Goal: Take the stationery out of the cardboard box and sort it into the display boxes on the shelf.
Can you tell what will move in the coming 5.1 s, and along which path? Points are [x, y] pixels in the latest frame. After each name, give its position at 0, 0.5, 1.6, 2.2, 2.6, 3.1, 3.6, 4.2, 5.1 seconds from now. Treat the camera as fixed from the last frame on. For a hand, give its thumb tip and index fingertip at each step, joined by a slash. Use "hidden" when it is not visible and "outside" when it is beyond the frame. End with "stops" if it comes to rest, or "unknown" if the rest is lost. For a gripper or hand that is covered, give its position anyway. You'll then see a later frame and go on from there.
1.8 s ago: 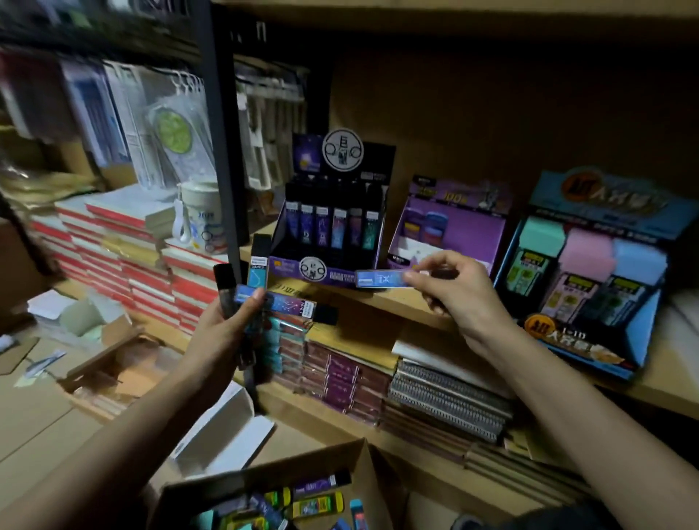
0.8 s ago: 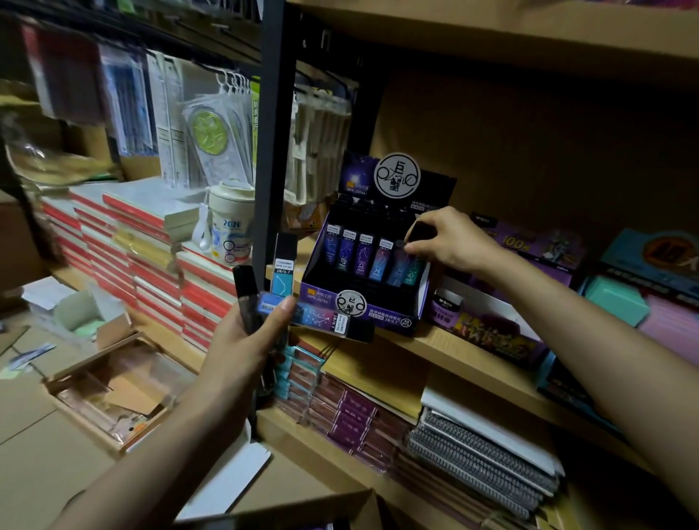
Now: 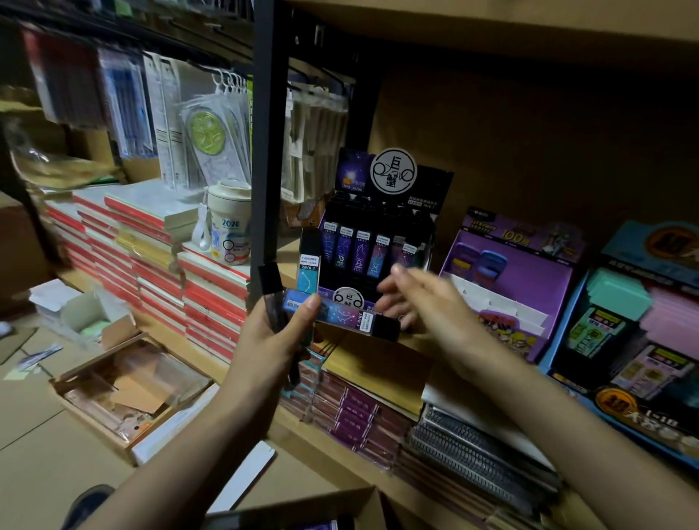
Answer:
blue and pink lead refill case: [342, 315] [421, 261] [411, 264] stops
teal lead refill case with black cap: [308, 275] [342, 278] [322, 270] [355, 296] [353, 237] [327, 240] [325, 245] stops
teal lead refill case with black cap: [276, 309] [304, 312] [287, 301] [317, 321] [274, 304] [262, 313] [271, 318] [369, 239] [343, 250]
left hand: [315, 302]/[311, 301] [339, 307]/[345, 309] [317, 292]/[326, 291] [349, 325]/[356, 316] [286, 288]/[291, 304] [276, 299]/[278, 302] [290, 310]/[290, 309] [312, 284]/[293, 256] [299, 301]/[296, 277]
right hand: [386, 270]/[377, 290] [440, 242]/[444, 242] [407, 245]/[419, 220] [372, 262]/[365, 266] [370, 207]/[371, 203] [332, 215]/[334, 205] [321, 236]/[320, 251] [383, 192]/[384, 187] [352, 218]/[356, 195]

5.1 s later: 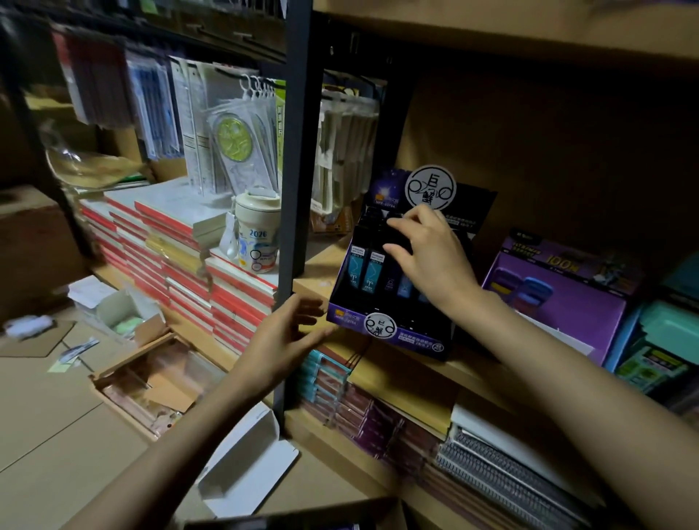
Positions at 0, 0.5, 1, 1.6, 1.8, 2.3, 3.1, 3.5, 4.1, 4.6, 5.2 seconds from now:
wide light blue lead refill case: hidden outside outside outside outside outside outside outside outside [565, 517] [673, 452]
purple lead refill case with black cap: hidden hidden hidden hidden hidden hidden outside outside [438, 470] [495, 434] [567, 427]
purple lead refill case with black cap: hidden hidden hidden hidden hidden hidden hidden outside [395, 492] [456, 450] [523, 446]
purple lead refill case with black cap: hidden hidden hidden hidden hidden hidden hidden outside outside [437, 497] [506, 490]
left hand: [331, 328]/[327, 301] outside outside outside outside outside outside outside [418, 500]/[413, 485] [495, 468]/[474, 434] [554, 458]/[544, 438]
right hand: [386, 240]/[390, 214] [373, 498]/[372, 491] outside outside outside outside outside outside/[373, 514] [459, 525]/[461, 497] [547, 454]/[542, 438] outside

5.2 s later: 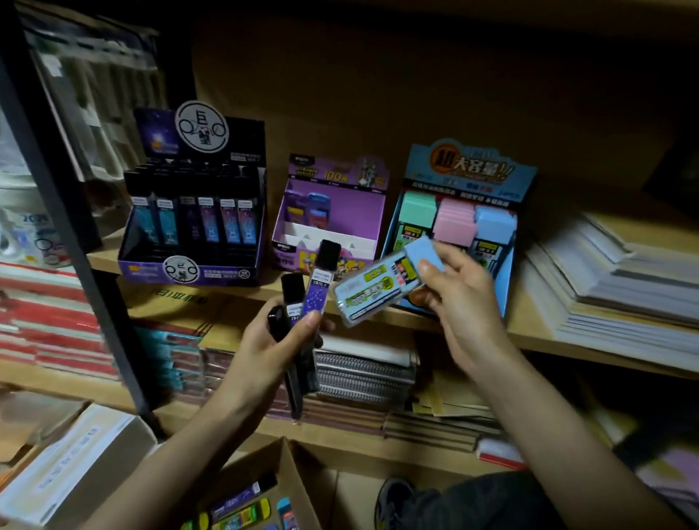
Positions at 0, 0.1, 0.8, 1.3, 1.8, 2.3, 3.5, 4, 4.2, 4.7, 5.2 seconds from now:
wide light blue lead refill case: [389, 281] [439, 260] [492, 256] [480, 249] [465, 241] hidden hidden hidden hidden hidden hidden
purple lead refill case with black cap: [319, 288] [320, 289] [329, 302] [327, 296] [218, 266] [180, 211] [178, 220] stops
purple lead refill case with black cap: [297, 319] [298, 315] [310, 324] [305, 322] [190, 321] [84, 303] [121, 311] [209, 202] [209, 212] [207, 223] [199, 221]
purple lead refill case with black cap: [287, 358] [289, 358] [301, 363] [297, 366] [166, 344] [52, 337] [92, 354] [56, 344] [72, 338] [55, 330] [117, 309]
left hand: [315, 317]/[318, 309] [318, 317]/[321, 311] [327, 323]/[332, 314] [321, 319]/[327, 310] [204, 292]/[215, 290] [78, 274]/[102, 276] [113, 291]/[144, 291] [56, 255]/[98, 290] [69, 277]/[88, 283] [61, 288]/[82, 281] [107, 274]/[126, 266]
right hand: [417, 261]/[413, 243] [468, 235]/[469, 209] [500, 232]/[497, 214] [466, 233]/[455, 221] [232, 244]/[230, 240] [189, 188]/[190, 176] [109, 266]/[110, 272] [216, 166]/[214, 160] [213, 181]/[213, 175] [206, 193]/[211, 190] [137, 263]/[134, 261]

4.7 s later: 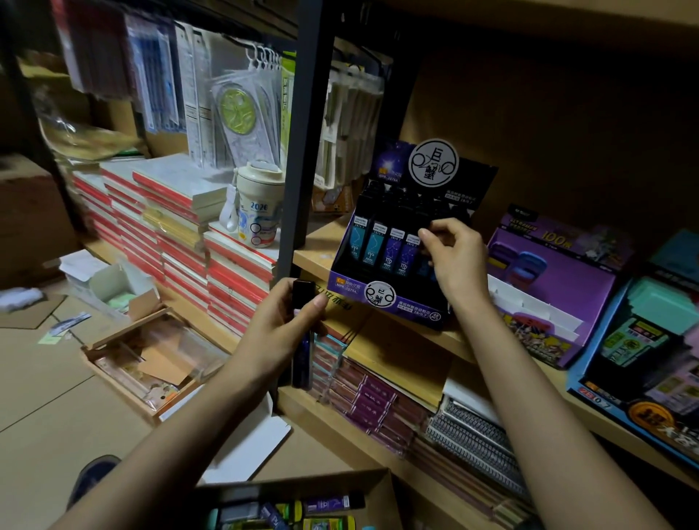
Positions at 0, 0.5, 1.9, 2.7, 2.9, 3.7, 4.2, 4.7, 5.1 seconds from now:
purple lead refill case with black cap: [301, 333] [349, 330] [430, 262] hidden hidden hidden hidden hidden hidden
teal and red cartoon lead refill case: hidden hidden hidden hidden hidden hidden hidden outside [338, 509]
black and red lead refill case: hidden hidden hidden hidden hidden hidden hidden outside [326, 522]
black and red lead refill case: hidden hidden hidden hidden hidden hidden hidden outside [313, 521]
left hand: [318, 300]/[323, 292] [353, 297]/[361, 290] [366, 299]/[368, 271] outside outside outside outside outside [328, 527]/[337, 524]
right hand: [422, 228]/[423, 223] [375, 292]/[369, 288] [439, 245]/[444, 249] outside outside outside outside outside/[335, 524] [350, 518]/[351, 503]

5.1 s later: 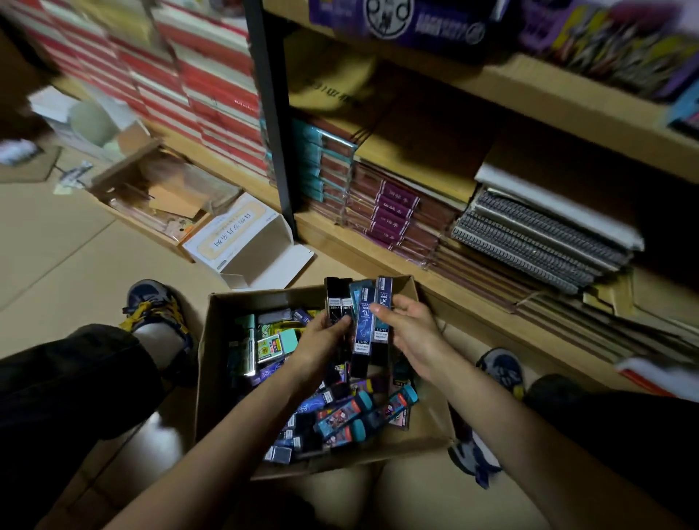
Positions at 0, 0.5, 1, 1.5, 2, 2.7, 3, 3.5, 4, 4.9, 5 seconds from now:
dark teal lead refill case with black cap: [381, 319] [396, 285] [439, 170] [486, 13] outside outside outside stops
teal and red cartoon lead refill case: [356, 301] [373, 271] [405, 218] [356, 77] [348, 46] [354, 75] [361, 77] [363, 46] outside outside outside
black and red lead refill case: [346, 311] hidden hidden hidden hidden hidden hidden hidden outside [405, 35] [413, 39]
dark blue lead refill case with black cap: [363, 331] [369, 297] [381, 195] [323, 50] [315, 22] [324, 41] [328, 47] [328, 44] [273, 4] [378, 43] [383, 50]
black and red lead refill case: [333, 311] [341, 265] [355, 174] [293, 20] outside [294, 9] [298, 14] hidden hidden hidden hidden
left hand: [348, 315]/[357, 314] [399, 304]/[387, 281] [418, 189]/[412, 174] [360, 35]/[360, 29] outside [355, 22]/[344, 25] [361, 27]/[353, 28] [357, 2]/[368, 6] outside [416, 19]/[422, 10] [423, 27]/[429, 18]
right hand: [368, 306]/[370, 296] [383, 274]/[376, 270] [442, 157]/[441, 126] [507, 10]/outside outside outside outside [378, 98]/[381, 90] outside outside outside

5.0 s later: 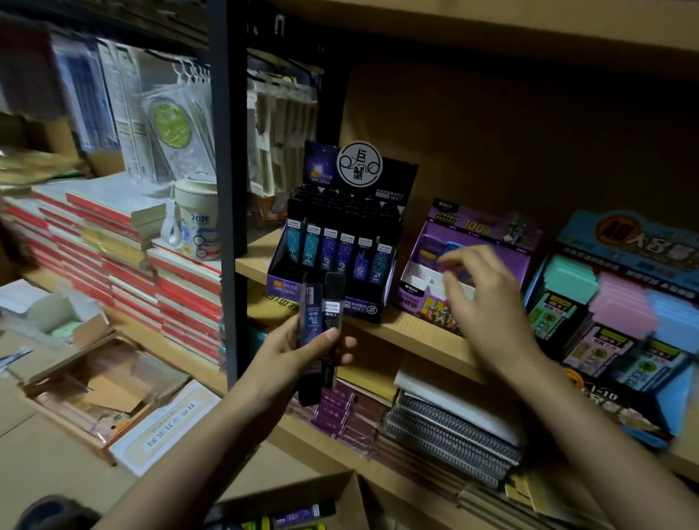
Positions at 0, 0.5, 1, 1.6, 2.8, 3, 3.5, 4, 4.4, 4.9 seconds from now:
black and red lead refill case: [332, 321] [335, 280] [298, 238] [294, 246] [286, 241] stops
dark blue lead refill case with black cap: [311, 339] [267, 320] [197, 306] [205, 315] [278, 337] [290, 322] [320, 241] [306, 248] stops
black and red lead refill case: hidden hidden hidden [191, 299] [220, 300] [237, 290] [239, 272] [249, 270] [237, 264] [341, 247]
left hand: [334, 332]/[340, 317] [289, 312]/[297, 305] [216, 287]/[235, 306] [203, 307]/[226, 308] [253, 306]/[249, 315] [261, 292]/[264, 303] [251, 269]/[262, 280] [264, 270]/[271, 274] [248, 260]/[262, 274] [286, 278]/[278, 265]
right hand: [445, 272]/[436, 263] [352, 252]/[352, 248] [312, 212]/[314, 201] [303, 219]/[309, 228] [266, 323]/[263, 330] [283, 308]/[281, 311] [327, 231]/[330, 226] [311, 240]/[315, 236] [311, 229]/[322, 238] [357, 209]/[355, 206]

